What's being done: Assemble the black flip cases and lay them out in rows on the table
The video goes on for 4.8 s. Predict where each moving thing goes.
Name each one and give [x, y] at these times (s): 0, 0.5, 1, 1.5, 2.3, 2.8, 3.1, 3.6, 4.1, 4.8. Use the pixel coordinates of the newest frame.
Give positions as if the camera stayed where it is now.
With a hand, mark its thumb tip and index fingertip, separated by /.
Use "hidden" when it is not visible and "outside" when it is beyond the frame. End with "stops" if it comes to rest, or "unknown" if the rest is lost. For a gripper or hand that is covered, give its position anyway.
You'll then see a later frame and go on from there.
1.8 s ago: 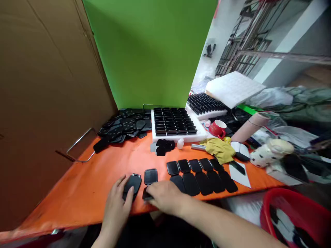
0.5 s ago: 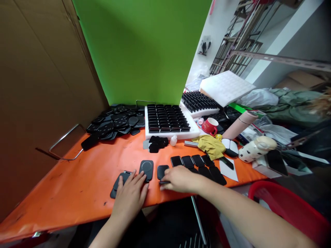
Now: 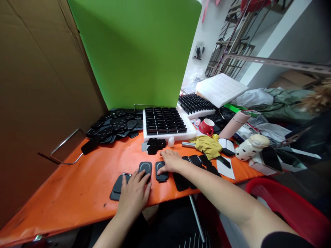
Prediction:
black flip case: [180, 178] [175, 181] [174, 172] stops
black flip case: [189, 174] [189, 174] [189, 174] [187, 171] [185, 166] stops
black flip case: [196, 162] [196, 162] [196, 162] [196, 162] [196, 162] [198, 170] [197, 169] [196, 164] stops
black flip case: [208, 165] [208, 165] [208, 165] [208, 165] [208, 165] [208, 165] [208, 165] [209, 168] [209, 171] [179, 214]
left hand: [148, 183]/[151, 175] [166, 186]/[170, 177] [164, 186]/[168, 175] [174, 189]/[178, 177] [175, 188]/[178, 177] [175, 188]/[178, 177] [175, 188]/[178, 177] [174, 187]/[177, 178] [172, 187]/[176, 179] [181, 191]/[185, 187]
right hand: [157, 175]/[160, 156] [179, 208]/[172, 182] [170, 173]/[174, 165] [195, 202]/[187, 173] [184, 164]/[186, 155] [209, 193]/[198, 175] [203, 185]/[198, 179] [198, 165]/[199, 157] [220, 189]/[209, 172] [180, 232]/[175, 221]

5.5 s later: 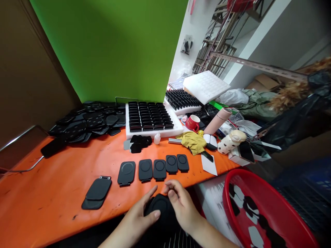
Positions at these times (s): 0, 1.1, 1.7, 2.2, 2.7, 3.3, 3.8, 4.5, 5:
black flip case: [160, 211] [138, 218] [124, 219] [134, 210] [137, 197] [148, 201] [151, 200] [149, 203] [143, 218]
left hand: [159, 210]/[157, 186] [138, 194]/[146, 193] [121, 188]/[131, 180] [136, 217]/[130, 191] [133, 199]/[128, 185] [148, 210]/[151, 203] [152, 215]/[151, 203] [151, 209]/[154, 206] [137, 202]/[147, 205]
right hand: [169, 192]/[165, 187] [134, 222]/[139, 205] outside/[135, 242] [139, 209]/[130, 198] [154, 188]/[149, 189] [150, 180]/[152, 187] [156, 171]/[152, 178] [153, 177]/[150, 183] [142, 199]/[143, 199]

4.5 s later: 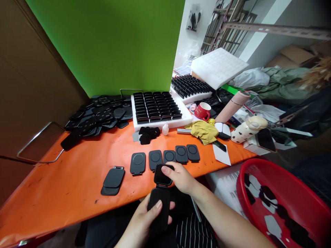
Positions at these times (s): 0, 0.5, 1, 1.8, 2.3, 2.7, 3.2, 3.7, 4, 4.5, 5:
black flip case: [169, 157] [169, 157] [167, 161] [166, 170] [158, 191] [156, 194] [165, 198] [148, 183] [146, 195] [160, 193] [162, 192]
black flip case: [161, 193] [156, 206] [126, 176] [112, 152] stops
left hand: [163, 197]/[166, 194] [149, 191]/[159, 193] [125, 173]/[127, 166] [157, 178]/[157, 171] [159, 194]/[162, 176] [158, 194]/[156, 173] [158, 219]/[175, 205] [140, 170]/[144, 169] [154, 190]/[159, 183] [163, 211]/[171, 198] [166, 208]/[173, 202]
right hand: [163, 167]/[161, 174] [154, 188]/[155, 187] [161, 172]/[161, 154] [178, 171]/[171, 171] [171, 203]/[158, 188] [168, 208]/[156, 193] [171, 161]/[170, 170] [162, 189]/[164, 190] [161, 191]/[157, 206] [163, 167]/[163, 171] [166, 163]/[167, 172]

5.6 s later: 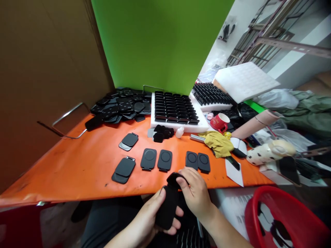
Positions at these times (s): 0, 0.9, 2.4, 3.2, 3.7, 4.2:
black flip case: [124, 169] [124, 169] [146, 187] [158, 191] [145, 196] [123, 172]
black flip case: [170, 200] [98, 162] [98, 165] stops
left hand: [164, 188]/[177, 196] [105, 162]/[95, 153] [156, 186]/[154, 172] [160, 206]/[164, 187] [139, 182]/[146, 182] [130, 171]/[124, 164]
right hand: [178, 180]/[174, 178] [159, 190]/[153, 186] [151, 206]/[148, 180] [161, 170]/[162, 168] [145, 201]/[147, 182] [145, 169]/[149, 147]

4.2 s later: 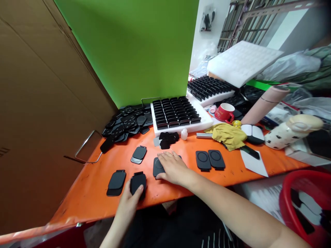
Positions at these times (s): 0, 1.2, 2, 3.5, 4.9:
black flip case: [159, 168] [160, 192] [162, 201] [158, 176] [158, 176]
black flip case: [175, 165] [175, 165] [175, 165] [169, 187] [178, 173]
black flip case: [203, 161] [203, 161] [203, 161] [203, 161] [187, 186]
left hand: [143, 183]/[138, 176] [160, 191]/[168, 186] [152, 188]/[167, 187] [163, 184]/[167, 175] [181, 181]/[191, 176]
right hand: [157, 178]/[157, 156] [170, 206]/[161, 189] [166, 196]/[161, 187] [176, 197]/[170, 184] [188, 208]/[184, 197]

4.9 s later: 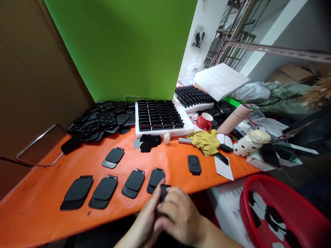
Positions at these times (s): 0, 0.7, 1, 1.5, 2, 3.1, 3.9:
black flip case: [164, 194] [163, 205] [170, 201] [169, 202] [170, 202] [162, 204] [160, 202]
left hand: [159, 188]/[169, 183] [174, 213]/[162, 182] [174, 224]/[172, 191] [173, 212]/[171, 192] [174, 212]/[174, 195] [161, 194]/[162, 184] [163, 198]/[165, 191]
right hand: [163, 219]/[160, 206] [171, 207]/[162, 191] [176, 171]/[175, 182] [171, 178]/[173, 182] [173, 172]/[170, 177] [167, 230]/[159, 193] [199, 162]/[195, 151]

